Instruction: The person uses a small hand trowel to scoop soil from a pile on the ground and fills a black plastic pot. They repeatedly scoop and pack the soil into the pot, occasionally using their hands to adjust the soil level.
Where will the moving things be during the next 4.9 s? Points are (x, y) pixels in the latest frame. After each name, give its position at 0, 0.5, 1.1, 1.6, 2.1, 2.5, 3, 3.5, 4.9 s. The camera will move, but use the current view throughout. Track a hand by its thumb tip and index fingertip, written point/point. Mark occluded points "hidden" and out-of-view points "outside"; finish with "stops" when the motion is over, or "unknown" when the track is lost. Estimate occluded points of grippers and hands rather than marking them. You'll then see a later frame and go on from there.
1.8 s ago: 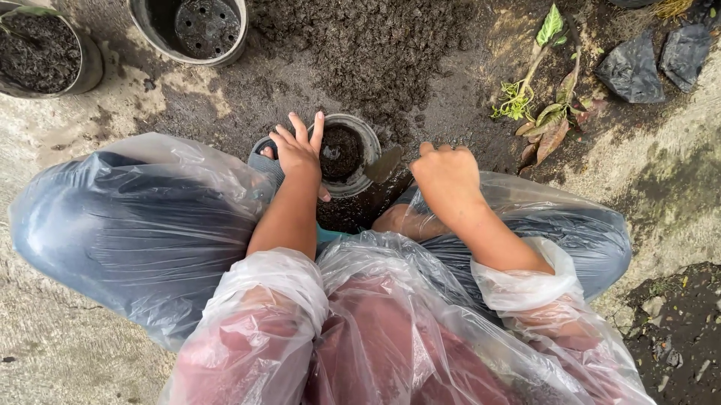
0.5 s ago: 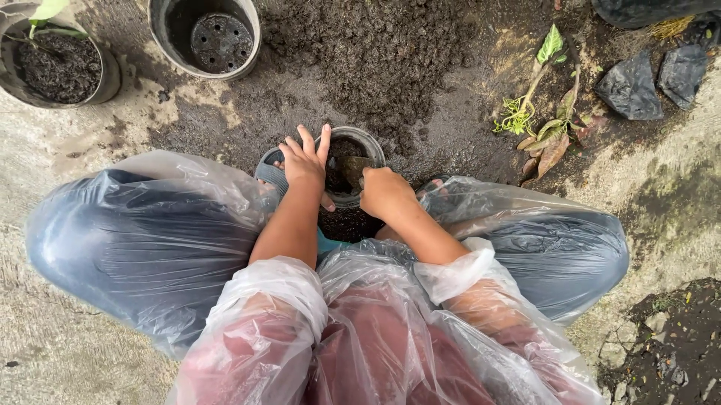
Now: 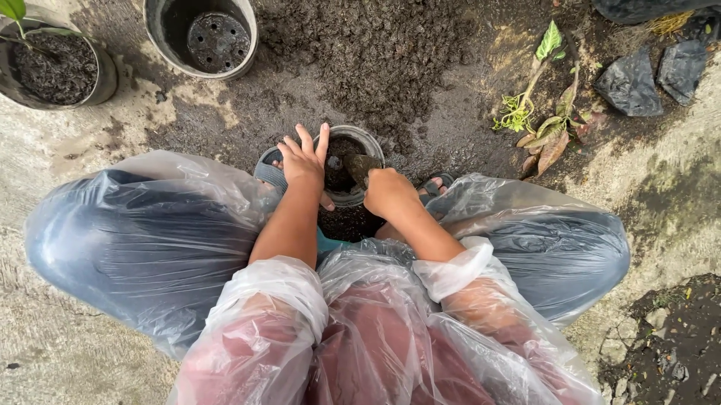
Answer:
small hand trowel: (366, 171) (361, 177) (368, 178) (362, 175) (357, 178) (361, 177) (362, 174) (359, 177) (357, 191)
left hand: (311, 170)/(325, 121) (311, 170)/(326, 122) (311, 173)/(325, 121) (313, 180)/(327, 120) (313, 177)/(327, 119) (313, 177)/(324, 118) (311, 172)/(324, 119) (308, 179)/(324, 122) (311, 212)/(340, 146)
right hand: (372, 193)/(376, 179) (367, 188)/(376, 181) (375, 193)/(380, 180) (366, 191)/(373, 177) (363, 194)/(369, 182) (367, 195)/(372, 186) (367, 191)/(375, 185) (367, 189)/(375, 178) (364, 193)/(369, 193)

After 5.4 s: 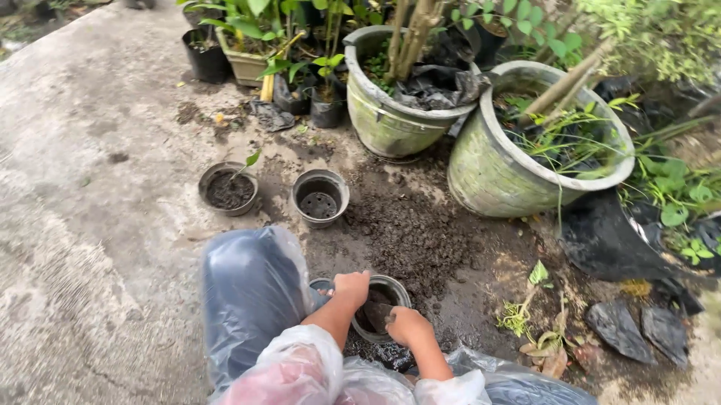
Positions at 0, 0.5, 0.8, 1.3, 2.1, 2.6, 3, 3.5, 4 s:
small hand trowel: (384, 316) (395, 323) (395, 330) (385, 316) (387, 293) (387, 295) (389, 290) stops
plastic pot partly filled with soil: (380, 307) (382, 304) (385, 316) (383, 299) (385, 300) (383, 298) stops
left hand: (360, 286)/(362, 281) (359, 290)/(356, 286) (391, 295)/(386, 282) (358, 293)/(348, 284) (356, 289)/(347, 295) (355, 284)/(349, 289) (356, 282)/(348, 287) (354, 283)/(349, 284) (353, 288)/(347, 289)
right hand: (391, 328)/(393, 323) (406, 337)/(405, 331) (404, 341)/(402, 337) (386, 336)/(384, 329) (382, 301)/(384, 299) (383, 304)/(385, 301) (386, 299)/(388, 294) (390, 292)/(390, 296) (389, 291)/(391, 295)

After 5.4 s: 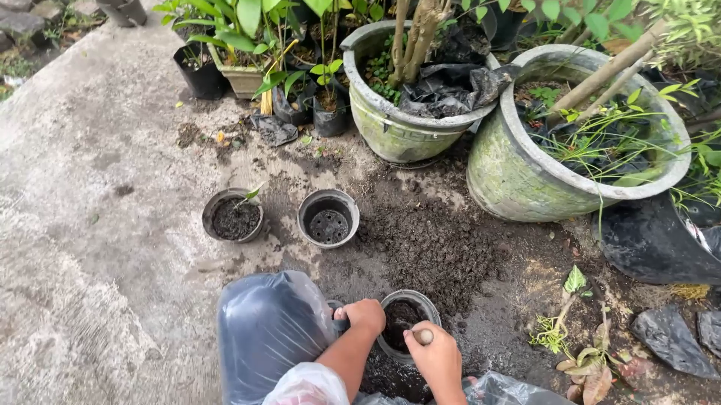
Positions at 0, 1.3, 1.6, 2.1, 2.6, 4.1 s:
small hand trowel: (415, 332) (412, 328) (412, 327) (412, 326) (416, 328) (422, 351)
plastic pot partly filled with soil: (408, 323) (408, 321) (406, 321) (407, 320) (408, 320) (423, 324)
left hand: (368, 317)/(362, 319) (384, 302)/(366, 313) (372, 298)/(371, 303) (377, 310)/(377, 306) (377, 323)/(366, 318) (400, 287)/(389, 290)
right hand: (410, 336)/(412, 341) (409, 333)/(415, 337) (408, 333)/(414, 337) (410, 333)/(418, 329) (414, 336)/(419, 332) (429, 378)/(429, 369)

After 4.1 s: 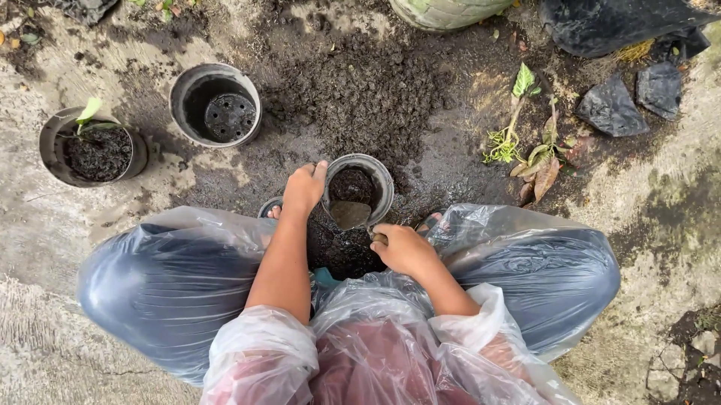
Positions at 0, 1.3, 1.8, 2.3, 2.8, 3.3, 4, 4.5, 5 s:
small hand trowel: (360, 222) (378, 210) (374, 196) (373, 202) (373, 220) (368, 201) (377, 211) (384, 210) (370, 220)
left hand: (321, 161)/(313, 168) (323, 200)/(320, 190) (344, 238)/(320, 168) (350, 239)/(325, 168) (352, 241)/(330, 168) stops
right hand: (373, 245)/(373, 235) (387, 238)/(392, 226) (380, 222)/(387, 213) (373, 228)/(376, 222) (383, 246)/(383, 237) (374, 228)/(373, 216) (382, 238)/(381, 231) (411, 211)/(408, 213) (378, 236)/(376, 228)

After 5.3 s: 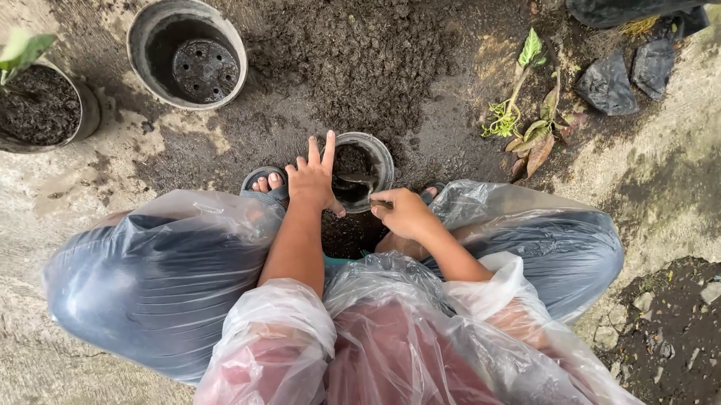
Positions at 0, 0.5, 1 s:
small hand trowel: (367, 189) (369, 171) (366, 174)

